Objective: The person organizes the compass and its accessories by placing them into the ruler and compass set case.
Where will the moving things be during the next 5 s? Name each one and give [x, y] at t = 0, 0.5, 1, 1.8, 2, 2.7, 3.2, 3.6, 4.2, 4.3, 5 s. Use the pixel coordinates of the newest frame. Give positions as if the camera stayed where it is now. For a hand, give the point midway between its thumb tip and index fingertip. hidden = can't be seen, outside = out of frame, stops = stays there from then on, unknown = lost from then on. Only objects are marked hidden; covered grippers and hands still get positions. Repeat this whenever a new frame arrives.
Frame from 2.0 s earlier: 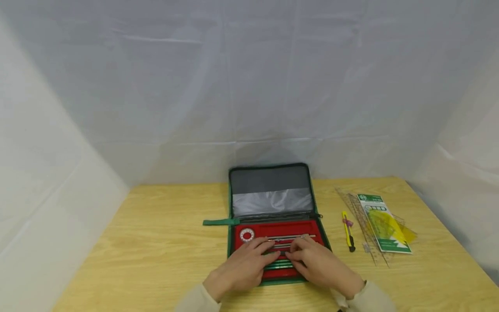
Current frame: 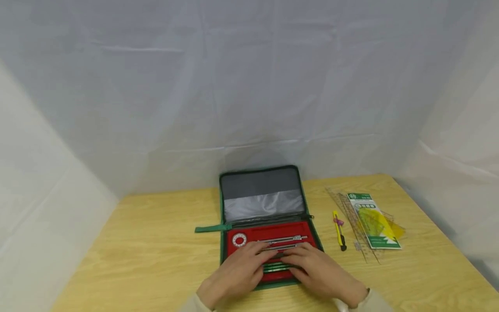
yellow utility knife: [339, 231] [339, 231] [339, 231] [337, 226] [337, 227] [330, 218] [314, 210] [293, 210] [278, 222] [277, 224] [275, 231]
left hand: [265, 255] [269, 251] [276, 251] [275, 253] [274, 254] [267, 248] [255, 245] [243, 244] [236, 243] stops
right hand: [277, 261] [298, 242] [326, 232] [335, 240] [336, 240] [328, 228] [315, 219] [296, 218] [284, 224] [283, 224] [281, 228]

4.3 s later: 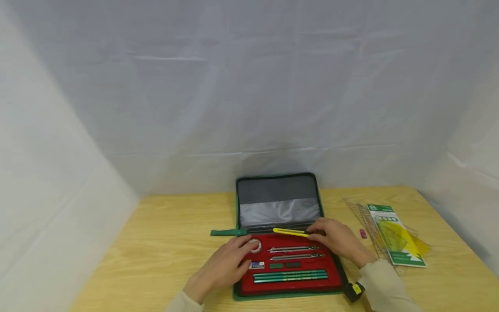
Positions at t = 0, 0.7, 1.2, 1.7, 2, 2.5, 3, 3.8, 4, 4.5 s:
left hand: [249, 248] [249, 250] [260, 250] [274, 251] [274, 249] [277, 250] [275, 250] [261, 239] [260, 241] [270, 242]
right hand: [298, 232] [296, 236] [299, 241] [298, 248] [297, 247] [300, 245] [297, 244] [297, 245] [297, 246] [318, 239]

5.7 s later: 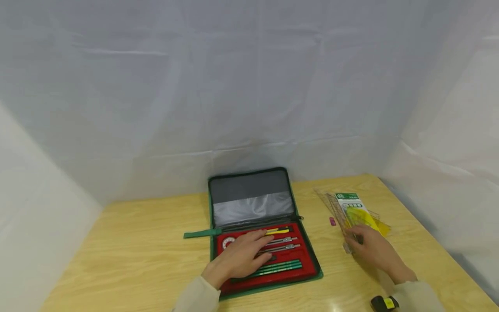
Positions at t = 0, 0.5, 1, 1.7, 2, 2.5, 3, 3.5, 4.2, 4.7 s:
small clear plastic box: [347, 248] [345, 248] [341, 247] [321, 239] [307, 244] [297, 252] stops
left hand: [266, 244] [267, 245] [265, 246] [258, 245] [253, 246] [247, 247] stops
right hand: [334, 233] [334, 244] [330, 244] [312, 237] [299, 242] [288, 250] stops

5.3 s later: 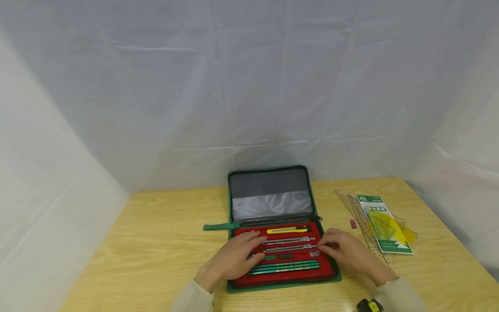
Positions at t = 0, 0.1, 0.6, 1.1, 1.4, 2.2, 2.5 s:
right hand: [308, 245] [310, 243] [327, 230] [344, 224] stops

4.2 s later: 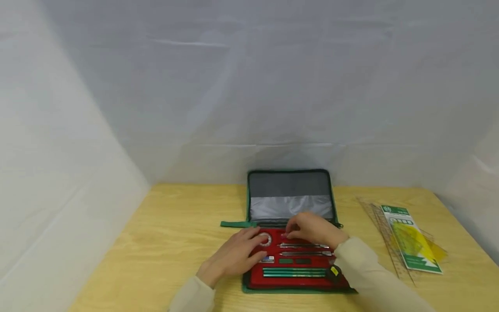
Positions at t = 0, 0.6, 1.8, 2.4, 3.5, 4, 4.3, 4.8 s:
left hand: [261, 242] [258, 241] [270, 240] [272, 241] unknown
right hand: [279, 233] [274, 230] [278, 229] [277, 232] [279, 243] [276, 246] stops

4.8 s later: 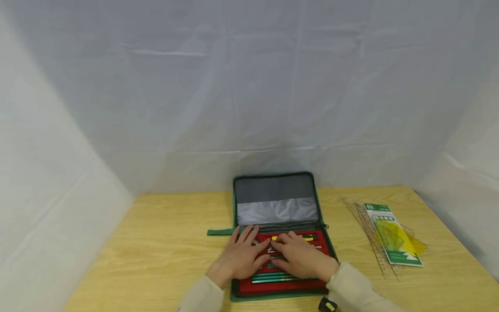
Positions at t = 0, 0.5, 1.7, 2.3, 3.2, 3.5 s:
left hand: [263, 244] [263, 243] [269, 240] [272, 239] [277, 238] unknown
right hand: [263, 250] [263, 250] [298, 236] [319, 230] [336, 228] unknown

